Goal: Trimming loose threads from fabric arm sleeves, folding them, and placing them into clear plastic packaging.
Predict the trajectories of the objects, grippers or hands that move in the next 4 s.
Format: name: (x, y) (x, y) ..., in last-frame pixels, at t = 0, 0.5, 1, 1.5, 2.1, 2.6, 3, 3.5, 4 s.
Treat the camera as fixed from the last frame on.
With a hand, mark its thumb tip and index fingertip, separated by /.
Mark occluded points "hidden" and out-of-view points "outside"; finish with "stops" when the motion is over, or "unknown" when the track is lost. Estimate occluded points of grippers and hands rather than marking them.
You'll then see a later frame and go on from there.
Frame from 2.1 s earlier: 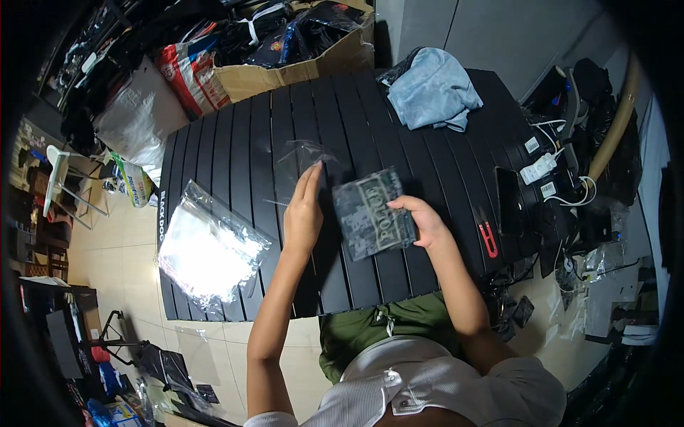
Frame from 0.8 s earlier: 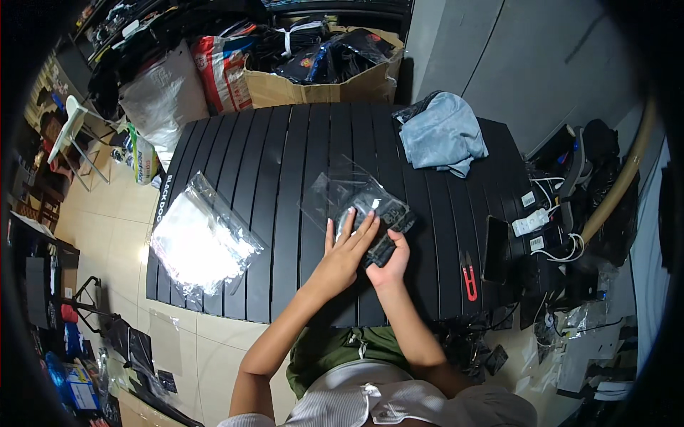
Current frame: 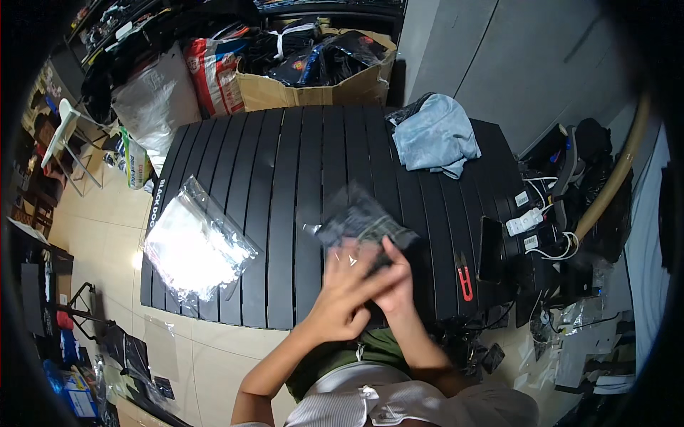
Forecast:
folded camouflage arm sleeves: (370, 233) (358, 246) (353, 255) (336, 252) (380, 280) (376, 280) (375, 291) (378, 295) (381, 297)
clear plastic bag: (359, 225) (354, 240) (353, 257) (340, 258) (380, 271) (376, 273) (375, 286) (378, 289) (380, 292)
left hand: (360, 298)/(368, 259) (333, 261)/(348, 255) (309, 258)/(335, 245) (305, 254)/(327, 241) (310, 270)/(332, 247) (336, 259)/(327, 241) (355, 274)/(351, 265) (353, 283)/(347, 277) (352, 286)/(347, 278)
right hand: (386, 243)/(368, 234) (355, 275)/(352, 263) (348, 283)/(351, 254) (383, 315)/(373, 285) (414, 263)/(408, 249) (413, 250)/(416, 236) (383, 269)/(385, 261) (390, 274)/(394, 267) (378, 284)/(376, 278)

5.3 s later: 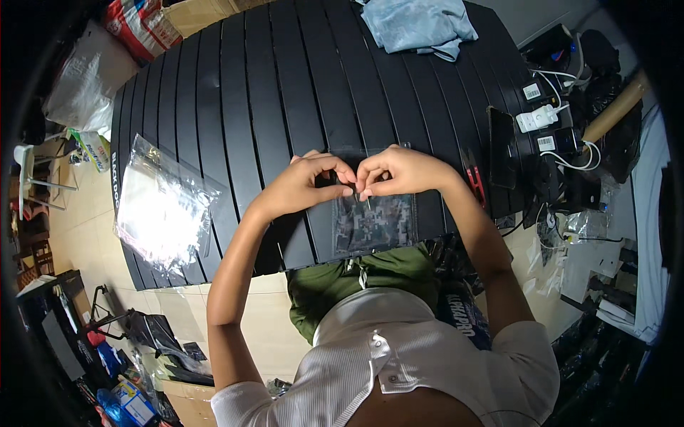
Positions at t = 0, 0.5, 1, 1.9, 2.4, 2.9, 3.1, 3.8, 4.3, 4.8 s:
folded camouflage arm sleeves: (375, 216) (375, 218) (377, 218) (363, 173) (366, 178) (365, 196) (365, 195) (362, 201) (360, 194) (356, 201)
clear plastic bag: (375, 208) (374, 211) (377, 210) (362, 165) (365, 170) (363, 188) (363, 185) (361, 195) (357, 185) (353, 195)
left hand: (348, 199)/(348, 186) (348, 204)/(337, 196) (361, 201)/(351, 200) (365, 190)/(363, 156) (338, 152)/(332, 141) (344, 163)/(330, 158) (313, 147)/(302, 143) (321, 156)/(318, 149) (308, 160)/(309, 155) (316, 159)/(314, 157)
right hand: (369, 193)/(364, 188) (370, 194)/(368, 190) (378, 191)/(369, 179) (377, 201)/(378, 158) (383, 145)/(380, 130) (384, 153)/(386, 149) (391, 141)/(390, 136) (335, 149)/(335, 145) (388, 106)/(386, 96) (329, 155)/(326, 148)

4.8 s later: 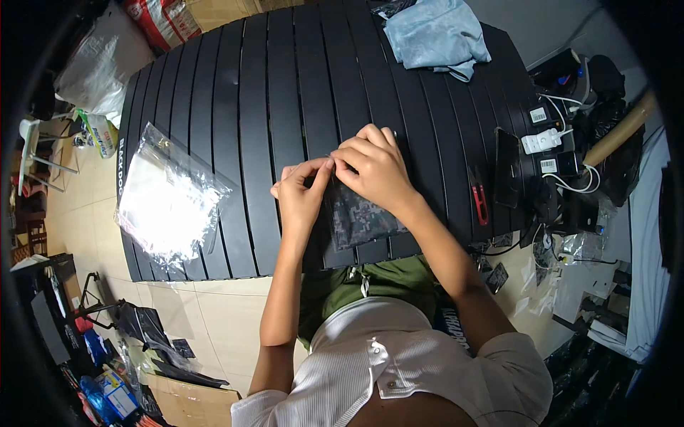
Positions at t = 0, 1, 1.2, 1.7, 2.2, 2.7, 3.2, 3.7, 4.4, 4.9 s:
folded camouflage arm sleeves: (367, 209) (364, 181) (364, 181) (368, 199) (370, 197) (368, 199) (369, 192) stops
clear plastic bag: (366, 203) (359, 185) (359, 185) (364, 192) (364, 189) (366, 190) (367, 183) (368, 185) (371, 191) (369, 191)
left hand: (330, 165)/(327, 162) (327, 221)/(318, 190) (246, 289)/(231, 267) (220, 265)/(212, 265) (198, 279)/(176, 261) (313, 146)/(310, 145) (314, 143)/(316, 144) (316, 151)/(317, 152) (322, 173)/(323, 166) (318, 177)/(318, 175)
right hand: (343, 162)/(341, 155) (348, 210)/(337, 205) (394, 140)/(389, 128) (390, 140)/(392, 138) (397, 139)/(398, 138) (396, 137)/(392, 137) (402, 136)/(397, 137) (405, 143)/(401, 141) (417, 165)/(410, 159) (414, 176)/(406, 168)

